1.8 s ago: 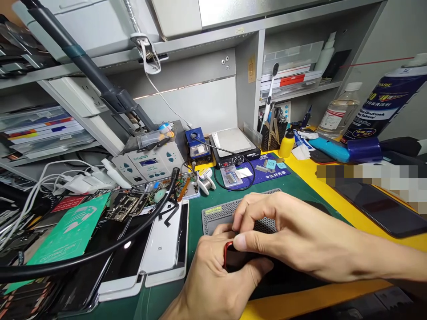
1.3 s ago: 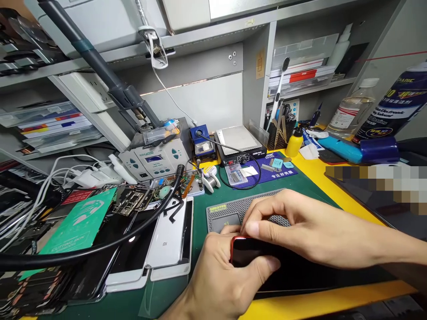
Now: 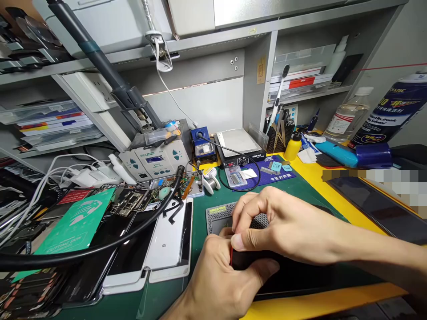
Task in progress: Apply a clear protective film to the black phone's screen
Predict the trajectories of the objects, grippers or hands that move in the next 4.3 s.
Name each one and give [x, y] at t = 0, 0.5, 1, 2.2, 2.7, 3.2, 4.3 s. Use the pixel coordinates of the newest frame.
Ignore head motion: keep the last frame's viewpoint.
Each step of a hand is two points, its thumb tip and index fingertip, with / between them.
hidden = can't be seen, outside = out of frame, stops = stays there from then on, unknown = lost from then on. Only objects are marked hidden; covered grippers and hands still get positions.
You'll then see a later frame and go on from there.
red-edged phone with black screen: [282, 270] [284, 276] [286, 269] [282, 245] [278, 257] [280, 255] [278, 262]
left hand: [272, 260]/[257, 282] [282, 260]/[266, 281] [275, 263]/[264, 281] unknown
right hand: [235, 242]/[242, 256] [239, 246]/[241, 243] [236, 224]/[240, 244] [294, 256]/[288, 219] [292, 263]/[292, 267] [286, 238]/[314, 260] [282, 244]/[310, 258]

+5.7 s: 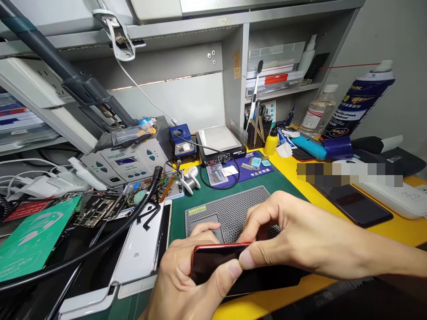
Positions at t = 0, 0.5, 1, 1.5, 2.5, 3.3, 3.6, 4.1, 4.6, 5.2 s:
red-edged phone with black screen: [247, 269] [251, 268] [246, 270] [251, 272] [249, 270] [228, 221] [243, 190] [251, 197] [250, 205] [246, 208]
left hand: [235, 261]/[230, 280] [233, 265]/[225, 293] [235, 266]/[234, 283] [235, 271]/[233, 290] [232, 267]/[231, 287] [216, 221]/[223, 212] [239, 192]/[242, 183] [248, 201]/[249, 195] [241, 211]/[252, 203] [234, 207]/[237, 194]
right hand: [243, 276]/[247, 265] [249, 264]/[255, 265] [247, 284]/[245, 264] [249, 272]/[261, 274] [250, 247]/[255, 260] [239, 203]/[239, 208] [251, 193]/[246, 194] [257, 203]/[246, 192] [255, 203]/[244, 206] [249, 175]/[262, 207]

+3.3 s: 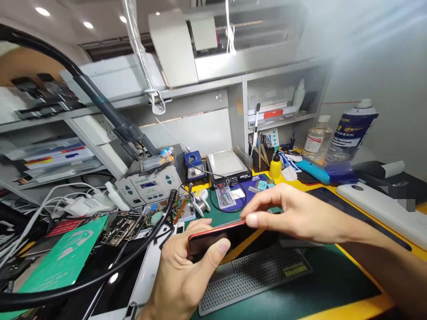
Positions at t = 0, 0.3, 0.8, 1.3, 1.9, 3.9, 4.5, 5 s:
red-edged phone with black screen: [235, 242] [246, 214] [253, 221] [251, 228] [249, 230] [247, 243] [238, 230] [234, 226]
left hand: [224, 241]/[230, 233] [242, 216]/[245, 208] [250, 224]/[251, 219] [245, 233]/[253, 226] [240, 229]/[243, 217] [233, 236]/[234, 229] [222, 229]/[222, 215] [219, 223]/[217, 210]
right hand: [243, 225]/[244, 230] [252, 217]/[249, 218] [258, 226]/[249, 216] [254, 226]/[246, 228] [250, 202]/[263, 230] [255, 230]/[251, 236] [255, 198]/[251, 221] [247, 223]/[243, 216]

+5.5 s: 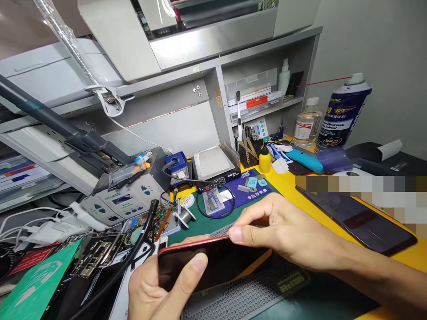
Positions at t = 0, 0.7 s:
right hand: [228, 242]/[240, 254] [228, 254]/[232, 254]

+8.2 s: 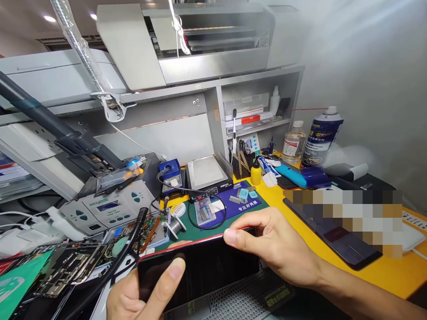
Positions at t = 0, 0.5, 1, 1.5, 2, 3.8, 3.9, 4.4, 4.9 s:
red-edged phone with black screen: [200, 268] [203, 269] [200, 268] [204, 271] [206, 273] [217, 293] [217, 292] [221, 294] [210, 266]
right hand: [223, 238]/[229, 251] [230, 219]/[238, 252] [231, 237]/[247, 256] [228, 233]/[260, 246] [233, 232]/[247, 249] [219, 292]/[224, 285] [220, 290]/[224, 283] [222, 270]/[230, 281] [226, 268]/[216, 249]

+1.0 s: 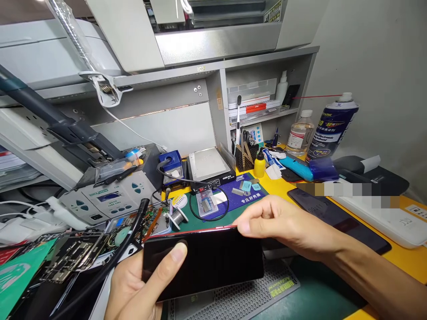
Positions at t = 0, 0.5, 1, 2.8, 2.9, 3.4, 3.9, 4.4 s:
red-edged phone with black screen: [204, 260] [208, 263] [210, 265] [222, 285] [222, 285] [226, 287] [214, 258] [218, 253]
right hand: [237, 230]/[253, 249] [233, 225]/[266, 238] [239, 225]/[253, 242] [224, 285]/[229, 277] [225, 283]/[229, 275] [227, 263]/[235, 274] [232, 261]/[221, 241] [225, 262]/[212, 237]

